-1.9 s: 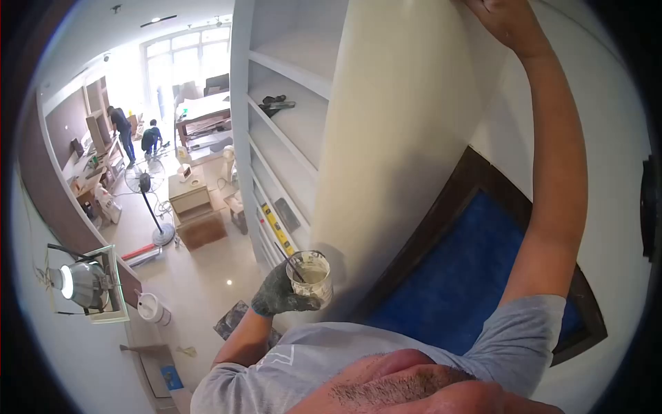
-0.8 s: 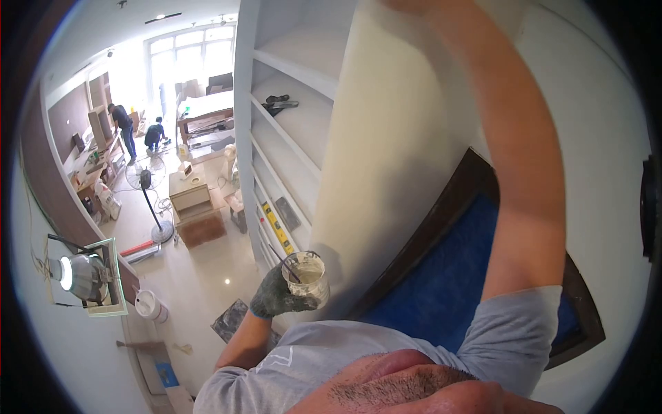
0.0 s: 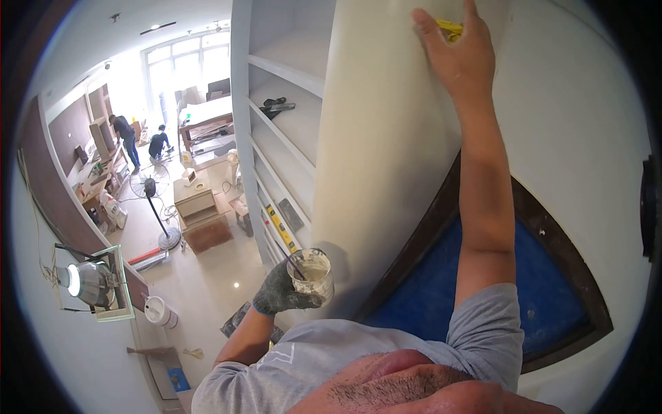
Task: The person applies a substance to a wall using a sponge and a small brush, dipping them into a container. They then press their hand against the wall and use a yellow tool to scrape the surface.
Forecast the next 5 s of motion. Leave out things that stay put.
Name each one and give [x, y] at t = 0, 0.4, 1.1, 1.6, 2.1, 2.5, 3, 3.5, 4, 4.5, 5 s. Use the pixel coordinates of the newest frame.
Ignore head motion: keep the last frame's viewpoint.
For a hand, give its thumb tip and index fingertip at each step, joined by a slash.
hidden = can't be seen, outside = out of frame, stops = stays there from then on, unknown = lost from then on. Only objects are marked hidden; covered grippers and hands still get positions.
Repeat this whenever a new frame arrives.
small plastic putty cup with thin brush: [311, 274] [308, 274] [299, 273] [294, 267] [299, 261] [296, 257] [297, 258] [297, 261] [304, 266] [342, 248] [363, 255]
small yellow scraping pad: [449, 30] [384, 121] [308, 232] [289, 241] [287, 237] [287, 235] [288, 235] [288, 237] [299, 237] [322, 232] [317, 236]
left hand: [318, 304]/[316, 255] [315, 303]/[313, 256] [313, 309]/[295, 240] [313, 296]/[288, 239] [314, 291]/[296, 237] [313, 289]/[295, 236] [311, 290]/[296, 237] [312, 293]/[297, 240] [317, 302]/[306, 238] [349, 285]/[340, 234] [317, 237]/[309, 216]
right hand: [417, 11]/[465, 2] [350, 19]/outside [310, 224]/[316, 215] [317, 229]/[321, 206] [362, 31]/outside [326, 32]/outside unknown

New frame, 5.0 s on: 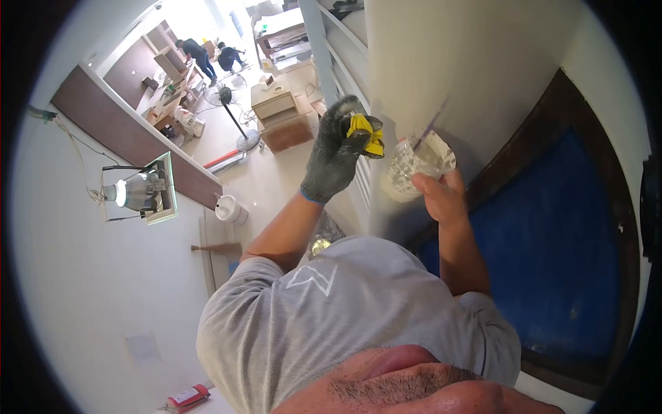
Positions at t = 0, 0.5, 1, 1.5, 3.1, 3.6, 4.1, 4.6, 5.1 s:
small plastic putty cup with thin brush: [418, 167] [443, 174] [456, 175] [455, 185] hidden [452, 196] stops
right hand: [414, 176]/[416, 135] [431, 195]/[445, 150] [441, 195]/[455, 153] [439, 201]/[459, 160] unknown

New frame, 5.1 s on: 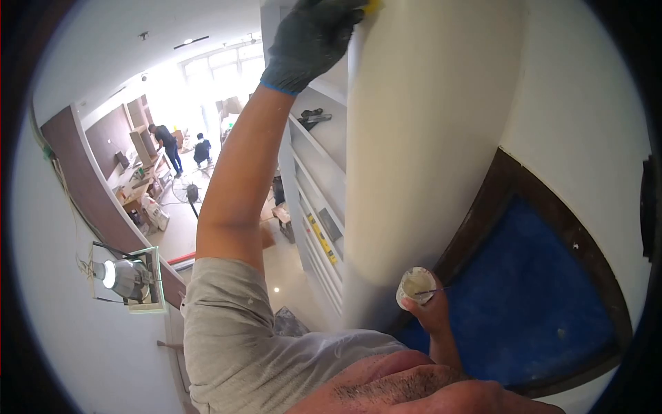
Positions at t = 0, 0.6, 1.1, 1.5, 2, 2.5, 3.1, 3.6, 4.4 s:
small plastic putty cup with thin brush: [417, 288] [381, 264] [332, 242] [337, 244] [345, 245] [347, 251] [352, 254] [355, 258] [359, 259]
small yellow scraping pad: [371, 6] [361, 265] hidden hidden hidden hidden hidden hidden hidden
left hand: [347, 15]/outside [376, 294]/[373, 250] [354, 273]/[341, 234] [341, 256]/[348, 235] [357, 276]/[342, 234] [361, 279]/[353, 244] [365, 284]/[357, 247] [367, 287]/[361, 251] [369, 288]/[359, 248]
right hand: [405, 299]/[417, 274] [379, 281]/[384, 248] [363, 174]/[401, 116] [367, 48]/[419, 4] [359, 47]/outside [356, 46]/outside [355, 43]/outside [352, 45]/outside [322, 68]/outside

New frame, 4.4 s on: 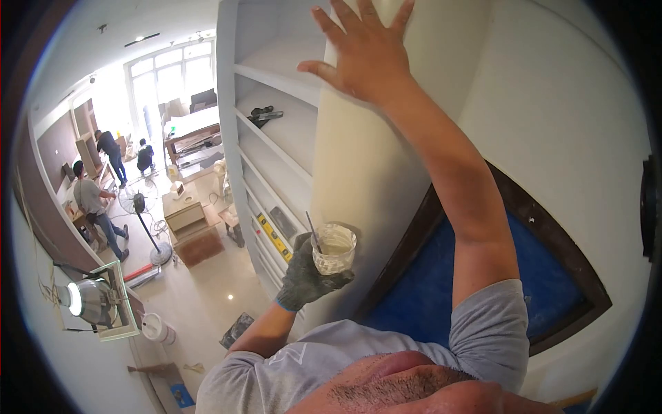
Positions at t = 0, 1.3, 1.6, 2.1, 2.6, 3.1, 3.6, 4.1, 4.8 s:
small plastic putty cup with thin brush: [333, 248] [339, 256] [338, 256] [338, 257] [339, 258] [343, 258] [341, 260] stops
left hand: [346, 276]/[331, 237] [355, 284]/[343, 248] [355, 283]/[343, 250] [353, 285]/[340, 250] [354, 285]/[342, 253] [357, 284]/[344, 250] [359, 287]/[344, 252] stops
right hand: [309, 58]/outside [340, 57]/[377, 11] unknown

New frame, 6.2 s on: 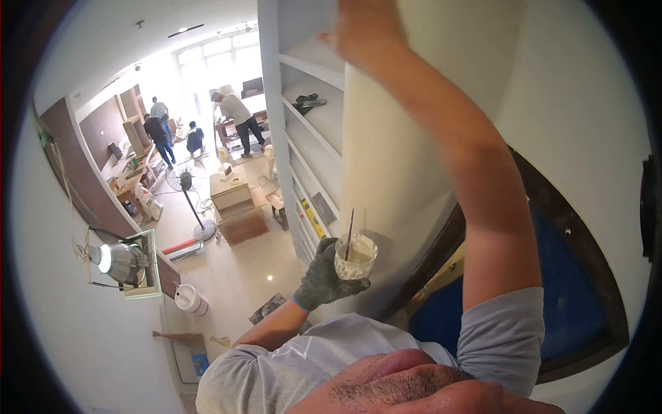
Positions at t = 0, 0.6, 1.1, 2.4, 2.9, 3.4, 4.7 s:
small plastic putty cup with thin brush: [354, 257] [352, 254] [351, 250] [390, 258] [369, 252] [356, 238] [348, 244]
left hand: [364, 284]/[358, 251] [362, 283]/[355, 246] [359, 277]/[353, 244] [365, 255]/[371, 246] [380, 287]/[377, 245] [373, 257]/[372, 229] [365, 276]/[358, 234]
right hand: [325, 30]/outside [311, 81]/[315, 41] [306, 79]/[309, 68] [380, 275]/[385, 242] [370, 270]/[381, 226] [435, 35]/[485, 33] [394, 17]/[461, 4]

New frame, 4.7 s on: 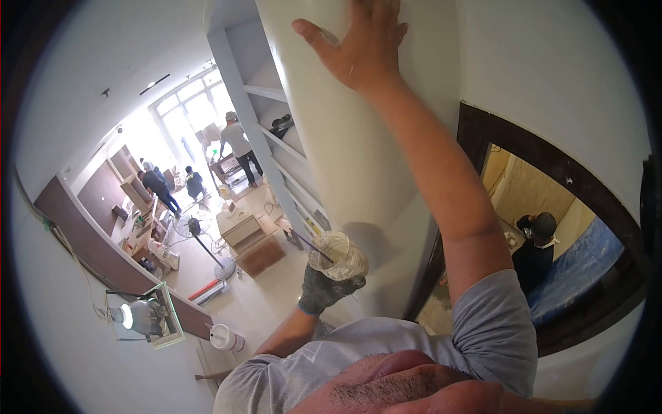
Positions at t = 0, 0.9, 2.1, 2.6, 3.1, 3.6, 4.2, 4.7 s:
small plastic putty cup with thin brush: [337, 256] [339, 259] [328, 257] [331, 256] [327, 257] [327, 260] stops
left hand: [363, 283]/[345, 244] [353, 269]/[352, 249] [344, 272]/[339, 247] [312, 250]/[336, 244] [321, 260]/[339, 247] [318, 264]/[340, 251] [312, 263]/[339, 252] [320, 267]/[340, 253]
right hand: [301, 27]/outside [318, 3]/outside [250, 68]/[253, 10] [288, 55]/outside [288, 46]/outside [275, 50]/outside [277, 51]/outside [284, 40]/outside

